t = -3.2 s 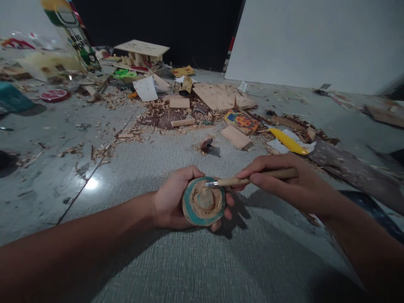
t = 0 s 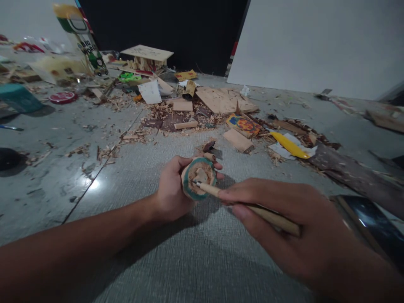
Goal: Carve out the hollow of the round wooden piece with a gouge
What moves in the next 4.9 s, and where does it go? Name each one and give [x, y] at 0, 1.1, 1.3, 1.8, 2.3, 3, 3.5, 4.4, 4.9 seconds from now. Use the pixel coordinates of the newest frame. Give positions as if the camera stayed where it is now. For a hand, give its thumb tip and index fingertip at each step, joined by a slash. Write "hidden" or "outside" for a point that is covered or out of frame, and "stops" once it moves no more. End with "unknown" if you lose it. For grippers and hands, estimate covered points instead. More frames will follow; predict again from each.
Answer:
round teal-rimmed wooden piece: [198, 178] [197, 178] [198, 177] [198, 180] [185, 146] [146, 131] [112, 118] [209, 180] [213, 186]
wooden-handled gouge: [247, 206] [246, 205] [260, 204] [274, 185] [306, 172] [378, 158] [355, 163] [322, 165] [258, 168]
left hand: [193, 161]/[212, 159] [192, 161]/[212, 157] [191, 159]/[214, 159] [192, 160]/[215, 160] [181, 123]/[198, 129] [173, 155]/[180, 142] [131, 136]/[114, 87] [214, 199]/[213, 161] [219, 208]/[210, 171]
right hand: [235, 208]/[217, 201] [239, 207]/[221, 207] [246, 205]/[229, 206] [259, 189]/[240, 186] [288, 173]/[263, 165] [346, 155]/[311, 141] [327, 161]/[298, 147] [299, 168]/[289, 184] [248, 164]/[238, 177]

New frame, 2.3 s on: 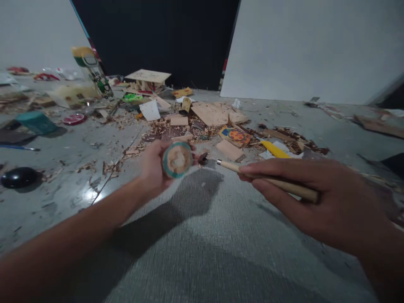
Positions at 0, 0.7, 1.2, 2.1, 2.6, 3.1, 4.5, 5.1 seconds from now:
round teal-rimmed wooden piece: [177, 160] [144, 149] [117, 140] [200, 189] [206, 194] [205, 199] stops
wooden-handled gouge: [266, 179] [309, 168] [298, 172] [278, 174] [240, 177] [236, 194] [243, 186] [252, 183]
left hand: [173, 141]/[188, 145] [168, 167]/[175, 155] [131, 154]/[118, 117] [203, 206]/[203, 171] [211, 215]/[204, 180] [216, 224]/[203, 189] [211, 218]/[199, 192] [209, 218]/[200, 192]
right hand: [255, 181]/[236, 175] [288, 166]/[266, 156] [279, 170]/[259, 160] [261, 176]/[257, 190] [231, 173]/[225, 185] [221, 194]/[215, 199] [223, 188]/[223, 198] [228, 183]/[230, 194]

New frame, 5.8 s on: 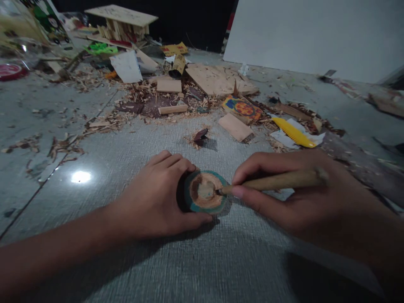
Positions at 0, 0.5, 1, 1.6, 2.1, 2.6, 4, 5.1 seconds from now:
round teal-rimmed wooden piece: [205, 193] [205, 191] [219, 176] [208, 198] [207, 200] [210, 201] [211, 198] [211, 203]
wooden-handled gouge: [270, 183] [244, 216] [217, 184] [272, 170] [267, 193] [282, 162] hidden hidden
black smartphone: [394, 222] [394, 222] [394, 222] [394, 222] [394, 222] [394, 222] [398, 238] [403, 244]
left hand: [211, 218]/[197, 182] [209, 215]/[195, 183] [191, 193]/[189, 199] [210, 219]/[210, 177] [211, 230]/[212, 185] [210, 232]/[215, 187] [215, 228]/[216, 183] [219, 227]/[218, 183]
right hand: [231, 188]/[237, 195] [226, 207]/[234, 225] [217, 180]/[220, 185] [239, 173]/[240, 187] [265, 154]/[255, 197] unknown

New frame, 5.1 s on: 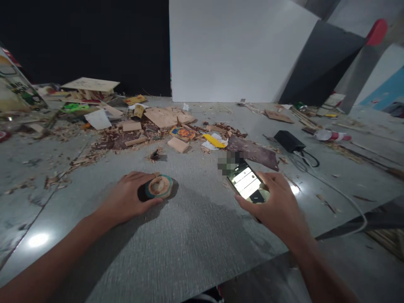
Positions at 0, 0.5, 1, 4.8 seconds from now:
black smartphone: [245, 181] [262, 185] hidden [206, 175]
left hand: [163, 198]/[163, 177] [163, 200]/[159, 173] [166, 212]/[163, 185] [154, 209]/[160, 176]
right hand: [240, 193]/[252, 176] [255, 189]/[267, 194] [176, 131]/[189, 165] unknown

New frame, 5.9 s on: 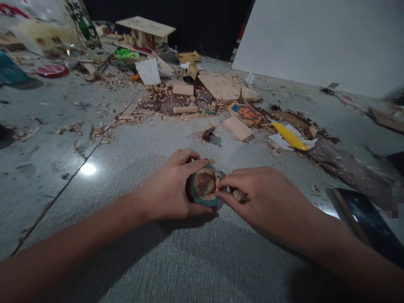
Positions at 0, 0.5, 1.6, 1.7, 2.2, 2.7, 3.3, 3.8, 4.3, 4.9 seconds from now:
round teal-rimmed wooden piece: [206, 186] [206, 190] [210, 187] [211, 187] [213, 188] [234, 205] [216, 198] stops
wooden-handled gouge: [238, 194] [236, 193] [267, 173] [269, 174] [268, 178] [272, 172] [264, 166] [259, 163] [246, 159] [239, 163]
left hand: [212, 214]/[213, 166] [213, 214]/[215, 166] [210, 210]/[213, 162] [211, 210]/[213, 162] [210, 211]/[213, 161] [212, 222]/[220, 163] [211, 225]/[221, 174] [215, 227]/[213, 173] [214, 226]/[213, 175] [215, 227]/[216, 174]
right hand: [223, 192]/[224, 200] [222, 191]/[217, 198] [282, 126]/[304, 176] [273, 131]/[297, 179] [269, 135]/[290, 192] [281, 123]/[296, 170] [270, 131]/[266, 183] [234, 166]/[237, 176] [223, 168]/[233, 169] [218, 166]/[225, 173]

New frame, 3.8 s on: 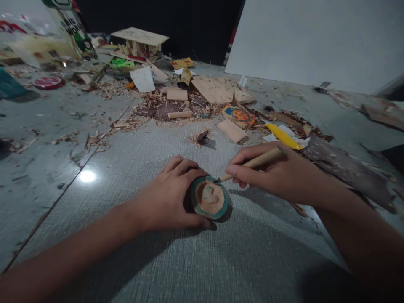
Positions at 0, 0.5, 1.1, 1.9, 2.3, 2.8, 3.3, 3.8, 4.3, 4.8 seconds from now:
wooden-handled gouge: [250, 165] [237, 162] [231, 166] [219, 152] [231, 152] [234, 165] [229, 156] [243, 163] [250, 168] [249, 179]
right hand: [226, 169]/[230, 179] [216, 171]/[225, 173] [210, 170]/[217, 176] [205, 158]/[215, 162] [215, 154]/[224, 163] [212, 174]/[219, 180] [214, 160]/[223, 167] [222, 166]/[230, 175] [225, 171]/[236, 182] [224, 176]/[247, 192]

